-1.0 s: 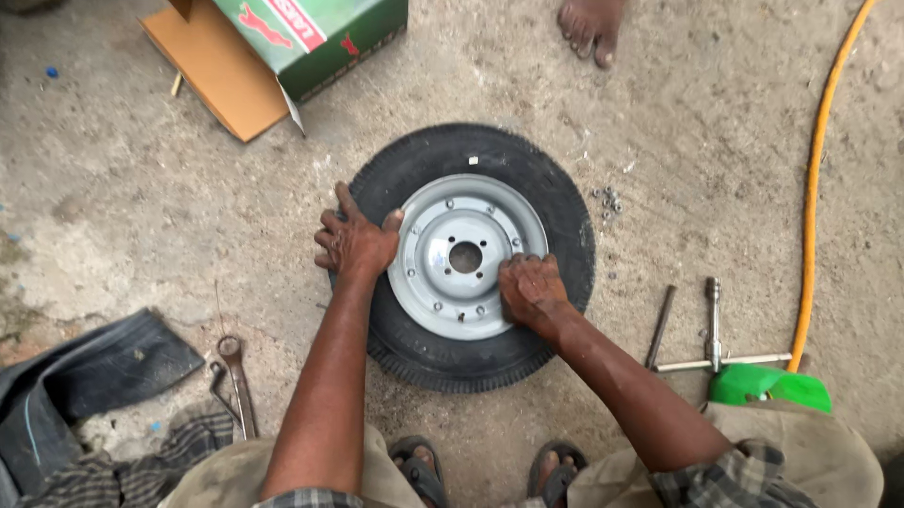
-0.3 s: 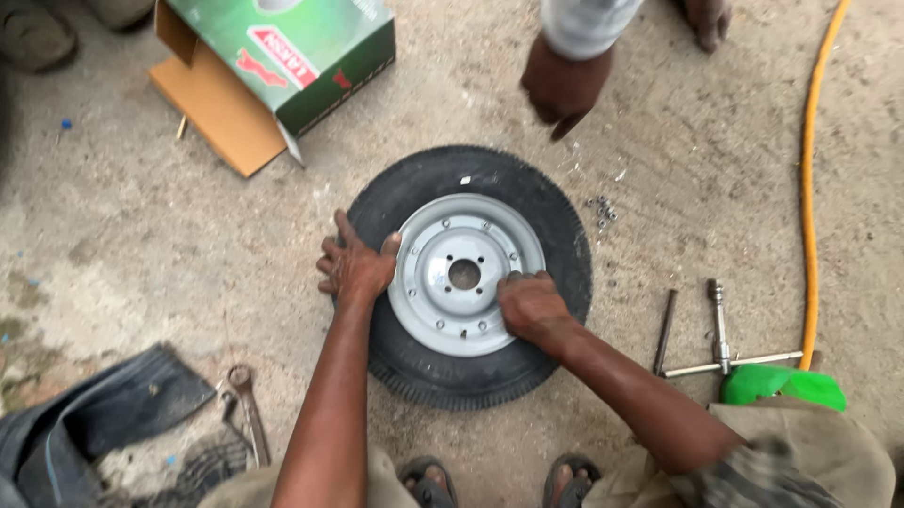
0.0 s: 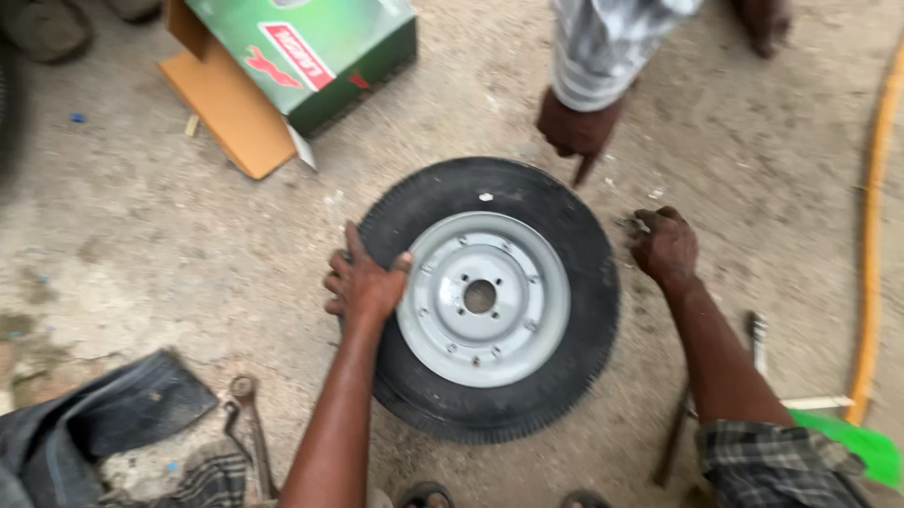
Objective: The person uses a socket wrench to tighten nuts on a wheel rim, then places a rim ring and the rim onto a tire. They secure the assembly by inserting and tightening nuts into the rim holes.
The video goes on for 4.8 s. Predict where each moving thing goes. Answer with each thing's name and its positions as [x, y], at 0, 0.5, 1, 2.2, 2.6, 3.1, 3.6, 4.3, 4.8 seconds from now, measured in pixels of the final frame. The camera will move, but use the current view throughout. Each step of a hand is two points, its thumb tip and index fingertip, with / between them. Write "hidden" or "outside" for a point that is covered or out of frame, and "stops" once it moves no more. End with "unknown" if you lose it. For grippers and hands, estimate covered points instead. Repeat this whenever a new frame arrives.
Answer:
small metal nuts: hidden [638, 227] [581, 271] [453, 274] [459, 279] [458, 279] [460, 278] [444, 267] hidden
left hand: [411, 260]/[344, 225] [412, 260]/[343, 226] [424, 249]/[358, 211] [426, 260]/[361, 222] stops
right hand: [634, 219]/[631, 208] [642, 219]/[637, 215] [573, 280]/[574, 264] [441, 273]/[442, 260] [442, 277]/[450, 259] [446, 275]/[449, 260] [445, 275]/[450, 262] [445, 269]/[443, 258] [441, 268]/[451, 252]

